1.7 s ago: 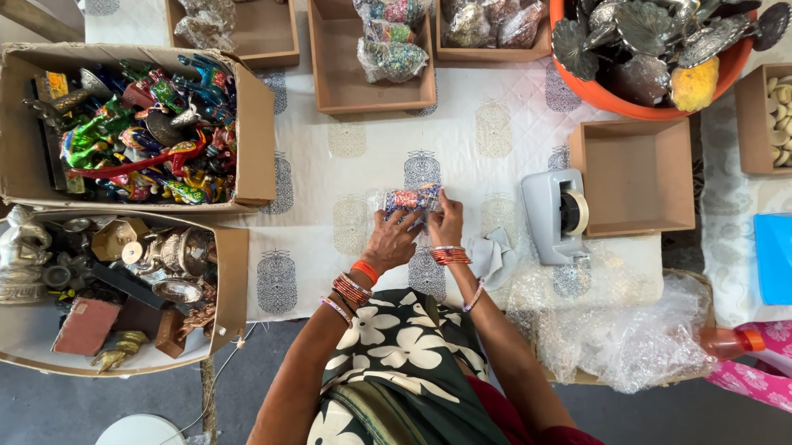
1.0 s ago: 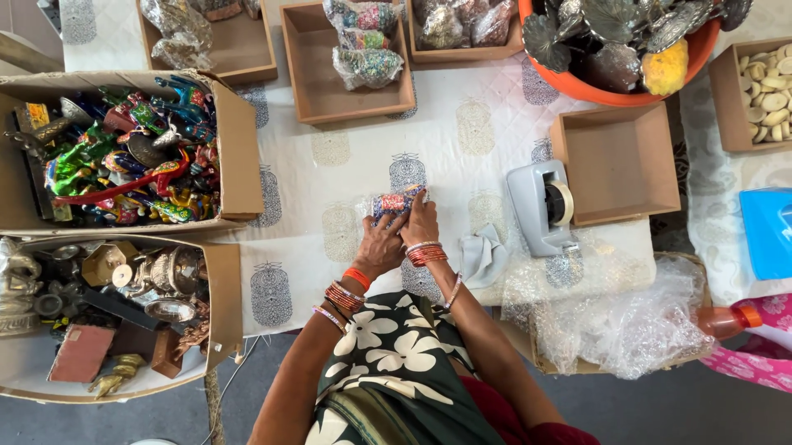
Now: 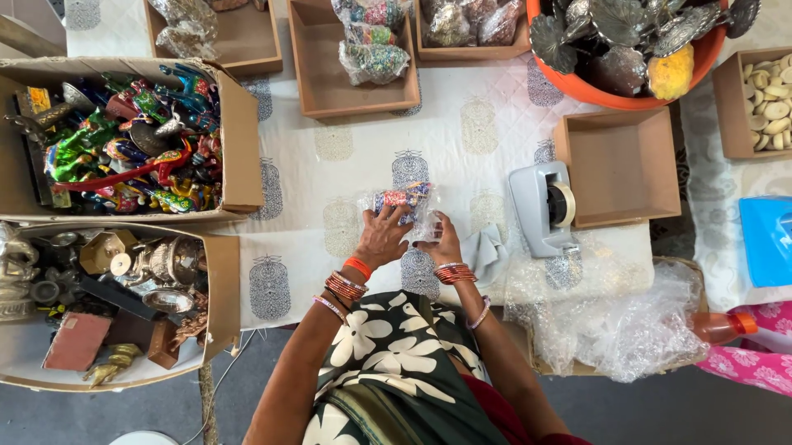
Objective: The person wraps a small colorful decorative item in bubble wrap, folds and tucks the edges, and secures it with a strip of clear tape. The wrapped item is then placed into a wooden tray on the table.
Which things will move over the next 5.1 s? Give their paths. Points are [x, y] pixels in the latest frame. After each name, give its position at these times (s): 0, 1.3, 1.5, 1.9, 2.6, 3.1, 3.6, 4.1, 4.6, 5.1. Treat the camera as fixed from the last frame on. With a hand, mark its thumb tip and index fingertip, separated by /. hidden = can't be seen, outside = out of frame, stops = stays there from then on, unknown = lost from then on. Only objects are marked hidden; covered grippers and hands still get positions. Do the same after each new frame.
left hand: [404, 243]/[411, 226] [398, 237]/[413, 223] [398, 234]/[411, 211] [405, 223]/[406, 204] [410, 227]/[412, 212] [405, 227]/[409, 211] [389, 224]/[407, 212] [405, 228]/[403, 217] [399, 228]/[413, 200] [400, 229]/[412, 204]
right hand: [415, 246]/[432, 213] [414, 225]/[417, 217] [414, 226]/[416, 215] [399, 245]/[402, 224] [432, 206]/[427, 197] [421, 186]/[418, 183] [417, 183]/[412, 183] [409, 185]/[411, 175] [412, 185]/[413, 183] [419, 183]/[420, 188]

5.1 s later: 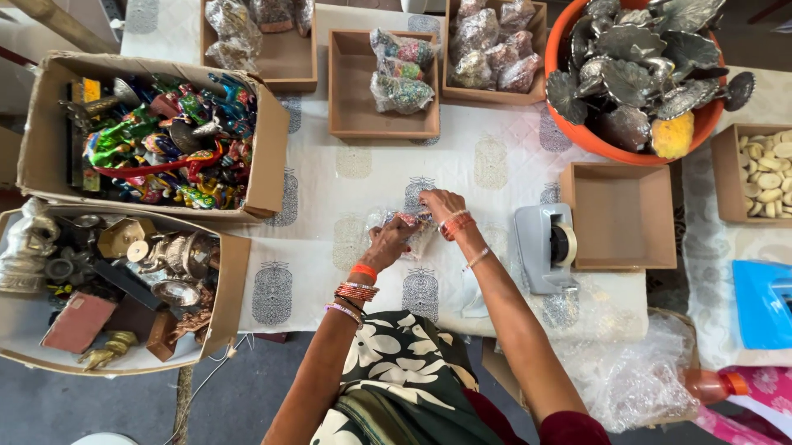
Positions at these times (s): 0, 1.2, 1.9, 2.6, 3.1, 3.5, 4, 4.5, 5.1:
right hand: [430, 206]/[430, 211] [579, 282]/[573, 282] [576, 301]/[569, 303] [570, 300]/[565, 300] [510, 293]/[511, 283] [428, 252]/[425, 247] [415, 244]/[412, 240] [411, 243]/[408, 239] [413, 242]/[428, 223]

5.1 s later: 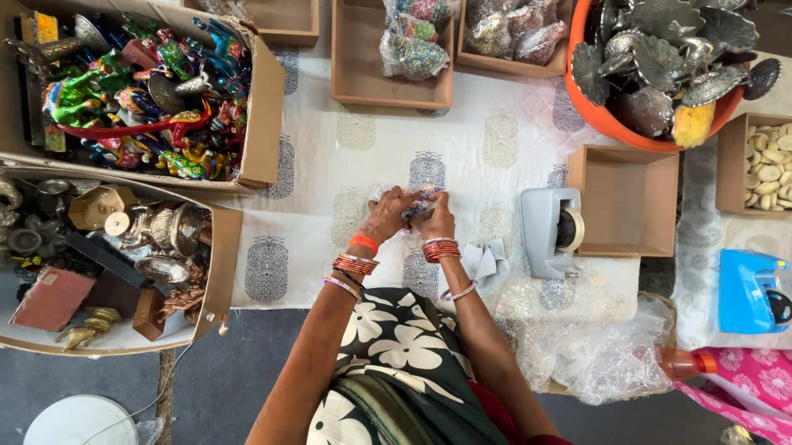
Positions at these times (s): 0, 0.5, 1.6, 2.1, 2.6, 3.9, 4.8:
colorful animal figurine in bubble wrap: [416, 204] [415, 204] [417, 204] [413, 208] [420, 205] [420, 228] [425, 222]
left hand: [406, 223]/[421, 195] [405, 225]/[422, 195] [408, 230]/[420, 185] [393, 194]/[396, 177] [400, 242]/[400, 233] [415, 263]/[399, 248] [423, 255]/[436, 247]
right hand: [413, 217]/[430, 198] [411, 218]/[434, 202] [412, 240]/[428, 215] [417, 241]/[431, 231] [456, 214]/[467, 199] [446, 256]/[452, 250] [443, 261]/[439, 254]

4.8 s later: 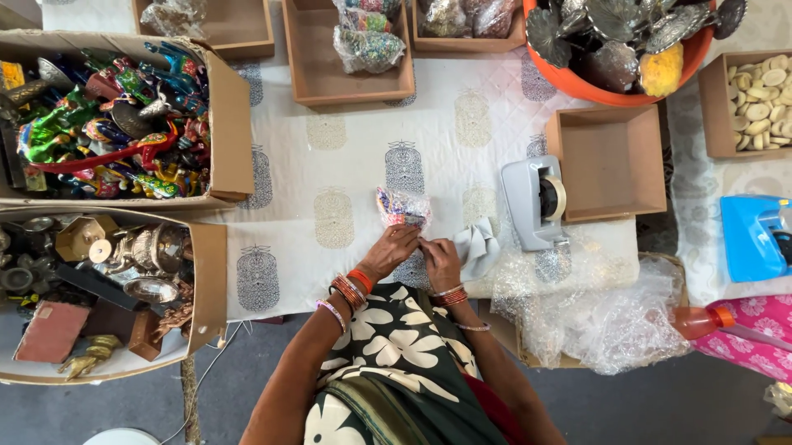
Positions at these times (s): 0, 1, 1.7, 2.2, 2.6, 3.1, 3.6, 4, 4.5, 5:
colorful animal figurine in bubble wrap: [402, 211] [403, 213] [403, 214] [405, 231] [400, 227] [411, 227] [411, 234] [404, 231] [394, 233] [393, 233]
left hand: [407, 245]/[418, 236] [401, 234]/[401, 216] [402, 231]/[384, 223] [394, 223]/[395, 231] [383, 231]/[371, 212] [407, 216]/[407, 209] [407, 219]/[399, 207] [402, 222]/[392, 202] [394, 245]/[368, 238] [399, 256]/[381, 241]
right hand: [425, 248]/[420, 241] [418, 261]/[412, 242] [431, 256]/[412, 243] [420, 253]/[419, 230] [425, 239]/[418, 228] [435, 229]/[435, 220] [431, 231]/[426, 229] [421, 239]/[423, 230] [416, 251]/[421, 237] [414, 254]/[421, 243]

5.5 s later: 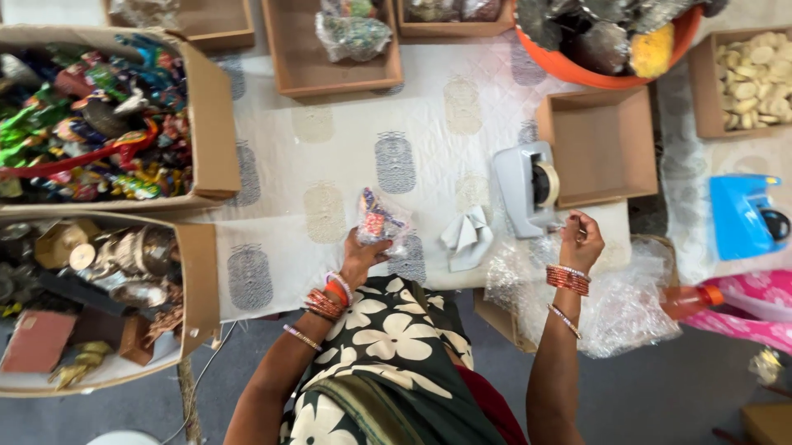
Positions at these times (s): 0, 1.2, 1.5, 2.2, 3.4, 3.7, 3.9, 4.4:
colorful animal figurine in bubble wrap: [380, 221] [366, 209] [364, 204] [360, 205] [365, 208] [367, 206] [369, 205] [414, 218]
left hand: [389, 244]/[371, 227] [362, 232]/[334, 221] [355, 226]/[341, 213] [350, 227]/[342, 222] [357, 237]/[361, 222] [359, 236]/[361, 218] [359, 234]/[362, 215] [385, 237]/[379, 221]
right hand: [569, 216]/[569, 211] [559, 227]/[557, 223] [564, 224]/[562, 219] [561, 239]/[580, 233] [555, 240]/[560, 234] [555, 240]/[557, 236] [556, 240]/[559, 234] [555, 241]/[563, 230]

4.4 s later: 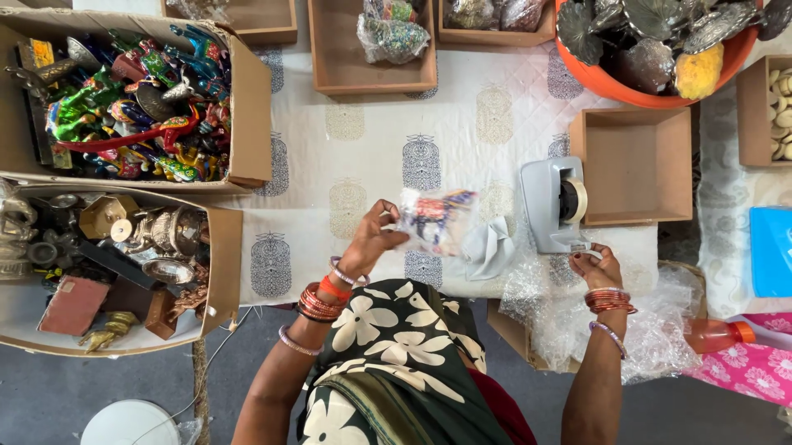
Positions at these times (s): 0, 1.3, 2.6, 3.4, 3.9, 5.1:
colorful animal figurine in bubble wrap: [434, 219] [500, 222] [477, 178] [471, 159] [449, 166] [428, 166]
strip of clear tape: [582, 251] [495, 251] hidden hidden hidden hidden
left hand: [404, 235]/[399, 219] [451, 233]/[466, 214] [443, 220]/[448, 187] [435, 212]/[436, 182] [417, 200]/[415, 169] [432, 237]/[446, 218]
right hand: [576, 255]/[585, 246] [517, 259]/[515, 247] [444, 202]/[464, 153] [444, 183]/[544, 110] [496, 172]/[534, 141] [451, 196]/[451, 186]

